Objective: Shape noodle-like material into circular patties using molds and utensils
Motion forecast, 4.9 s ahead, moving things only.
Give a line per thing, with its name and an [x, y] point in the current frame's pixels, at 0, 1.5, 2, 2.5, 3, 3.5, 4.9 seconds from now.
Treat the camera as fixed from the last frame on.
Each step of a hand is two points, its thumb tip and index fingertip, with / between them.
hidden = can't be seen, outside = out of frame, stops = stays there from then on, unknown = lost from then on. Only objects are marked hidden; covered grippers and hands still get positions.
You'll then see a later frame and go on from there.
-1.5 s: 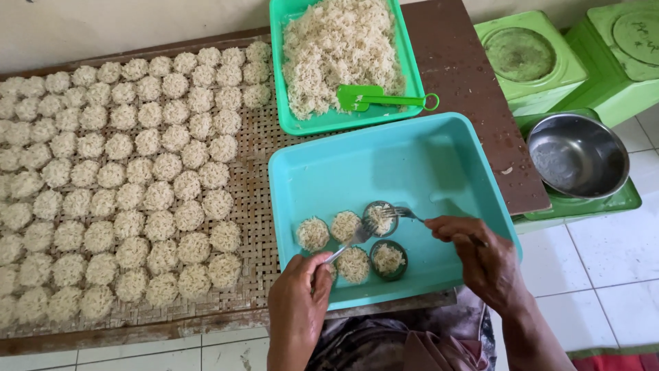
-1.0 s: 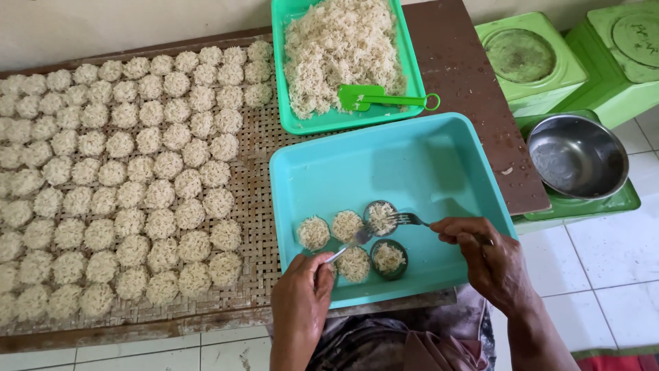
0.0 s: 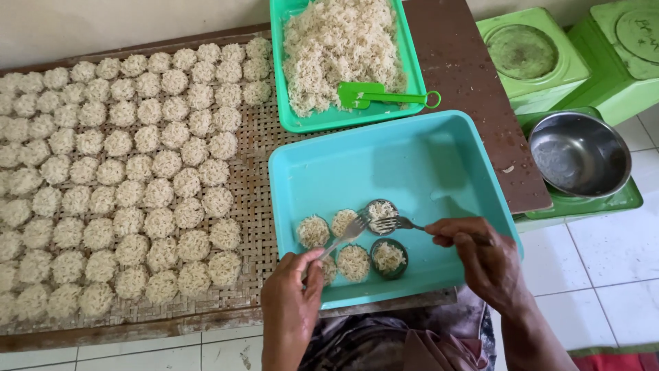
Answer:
metal fork: [337, 242] [343, 246] [343, 243] [340, 246] [342, 245] [343, 242] [365, 244]
metal fork: [423, 229] [425, 223] [425, 215] [413, 226] [415, 222] [413, 218] [437, 222]
left hand: [318, 266]/[318, 253] [328, 266]/[328, 256] [328, 262]/[328, 251] [325, 269]/[324, 256] [327, 263]/[328, 252] [329, 261]/[329, 249] [348, 265]/[349, 253]
right hand: [457, 234]/[448, 230] [450, 226]/[444, 223] [453, 226]/[445, 223] [444, 235]/[435, 233] [440, 227]/[432, 226] [438, 227]/[432, 226] [464, 235]/[458, 233]

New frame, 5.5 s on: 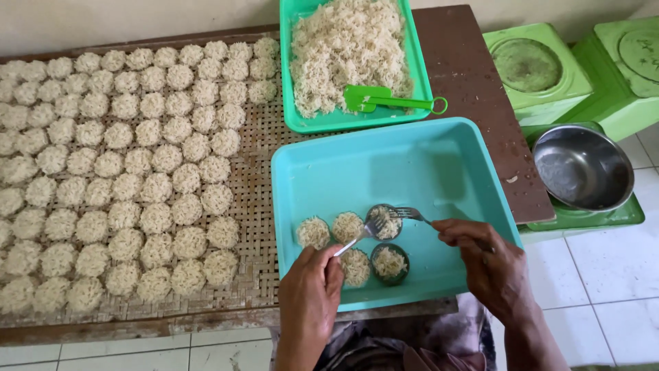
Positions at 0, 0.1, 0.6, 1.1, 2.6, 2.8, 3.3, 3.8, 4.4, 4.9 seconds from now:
metal fork: [354, 241] [357, 244] [356, 248] [349, 260] [339, 287] [340, 282] [346, 273] [344, 273] [330, 278] [337, 283]
metal fork: [433, 225] [439, 224] [445, 240] [431, 236] [416, 258] [417, 258] [432, 252] [422, 256] [413, 262] [424, 255]
left hand: [338, 260]/[338, 248] [340, 261]/[340, 250] [338, 271]/[339, 257] [328, 283]/[330, 267] [330, 300]/[334, 285] [335, 295]/[339, 278] [322, 297]/[326, 281] [322, 296]/[327, 279] [307, 302]/[313, 284] [314, 303]/[320, 287]
right hand: [461, 238]/[452, 236] [470, 240]/[461, 237] [478, 254]/[467, 248] [468, 248]/[458, 244] [440, 270]/[430, 261] [440, 270]/[429, 262] [463, 264]/[454, 259] [450, 269]/[441, 264] [438, 273]/[431, 266] [452, 265]/[446, 258]

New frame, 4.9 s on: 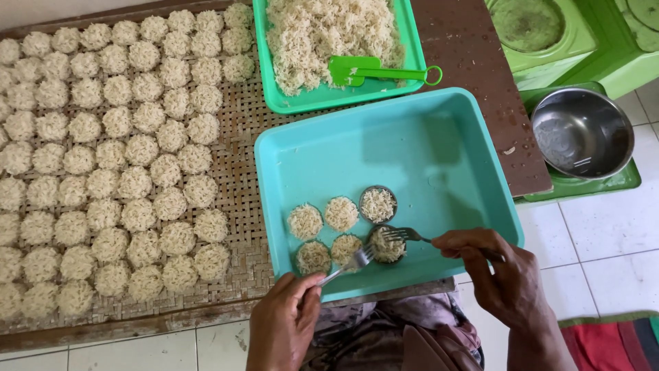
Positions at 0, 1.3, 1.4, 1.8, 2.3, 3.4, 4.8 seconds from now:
metal fork: [430, 241] [431, 239] [430, 241] [426, 243] [445, 252] [431, 239] [450, 249]
left hand: [317, 294]/[321, 278] [322, 292]/[325, 274] [318, 294]/[323, 276] [321, 292]/[325, 275] [329, 298]/[331, 282] [322, 295]/[324, 275] [331, 289]/[335, 271]
right hand: [460, 250]/[454, 244] [458, 248]/[449, 240] [457, 248]/[448, 242] [461, 253]/[451, 246] [478, 256]/[470, 249] [467, 245]/[457, 242] [487, 257]/[476, 252]

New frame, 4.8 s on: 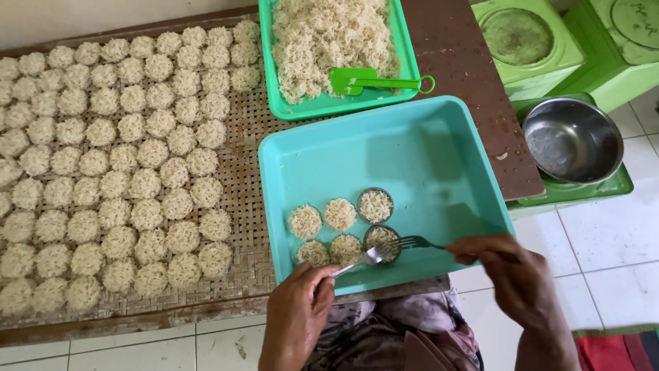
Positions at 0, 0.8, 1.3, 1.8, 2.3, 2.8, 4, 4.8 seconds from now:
metal fork: [350, 267] [344, 275] [329, 224] [337, 84] [344, 53] [346, 56] [350, 222] [340, 231]
metal fork: [445, 248] [430, 252] [442, 191] [436, 46] [407, 25] [445, 35] [427, 197] [423, 199]
left hand: [331, 288]/[335, 271] [322, 294]/[326, 279] [310, 244]/[313, 229] [322, 102]/[324, 98] [335, 65]/[336, 65] [329, 79]/[332, 75] [331, 246]/[334, 232] [323, 254]/[324, 239]
right hand: [481, 255]/[470, 251] [462, 254]/[451, 253] [478, 195]/[471, 189] [445, 40]/[442, 43] [413, 15]/[404, 23] [478, 22]/[471, 27] [454, 210]/[446, 209] [453, 202]/[443, 202]

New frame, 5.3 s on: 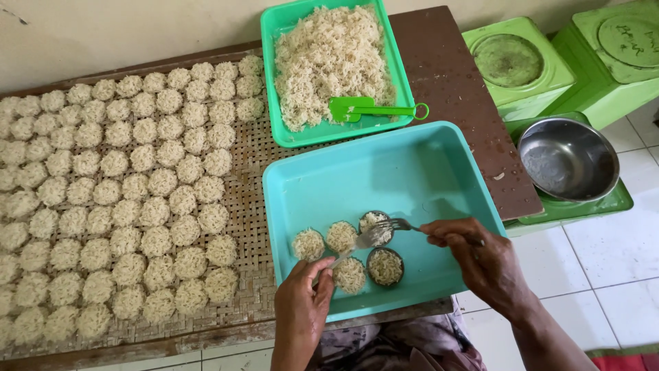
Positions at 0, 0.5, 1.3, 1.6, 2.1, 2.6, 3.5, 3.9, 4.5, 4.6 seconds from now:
metal fork: [345, 255] [340, 256] [341, 258] [334, 258] [336, 254] [336, 258] [331, 257] [336, 250] [340, 254] [342, 256]
metal fork: [421, 230] [424, 219] [425, 225] [414, 213] [406, 214] [430, 226] [411, 229] [425, 220] [431, 229] [433, 230]
left hand: [330, 276]/[330, 261] [325, 278]/[326, 263] [328, 281]/[327, 266] [320, 283]/[320, 268] [324, 273]/[323, 260] [321, 282]/[322, 267] [317, 280]/[316, 264] [323, 272]/[323, 259] [325, 279]/[324, 264] [324, 279]/[324, 265]
right hand: [448, 239]/[441, 235] [453, 223]/[444, 222] [448, 224]/[439, 222] [433, 212]/[428, 212] [425, 214]/[415, 216] [457, 223]/[445, 227] [436, 233]/[426, 236] [448, 226]/[440, 225] [461, 234]/[451, 234] [464, 230]/[451, 233]

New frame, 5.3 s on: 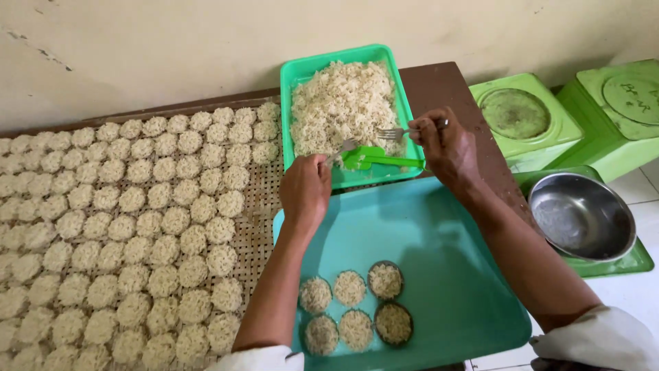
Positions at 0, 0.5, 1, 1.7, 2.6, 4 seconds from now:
metal fork: [335, 156] [336, 140] [343, 235] [342, 343] [343, 350] [343, 351]
metal fork: [412, 130] [401, 120] [448, 200] [425, 327] [433, 325] [420, 329]
left hand: [325, 170]/[328, 166] [327, 154]/[330, 150] [321, 263]/[322, 244] [319, 370]/[323, 350] outside/[326, 359] outside/[324, 360]
right hand: [421, 121]/[416, 127] [419, 108]/[408, 113] [498, 202]/[485, 205] [456, 363]/[450, 356] [475, 341]/[463, 335] [459, 343]/[448, 338]

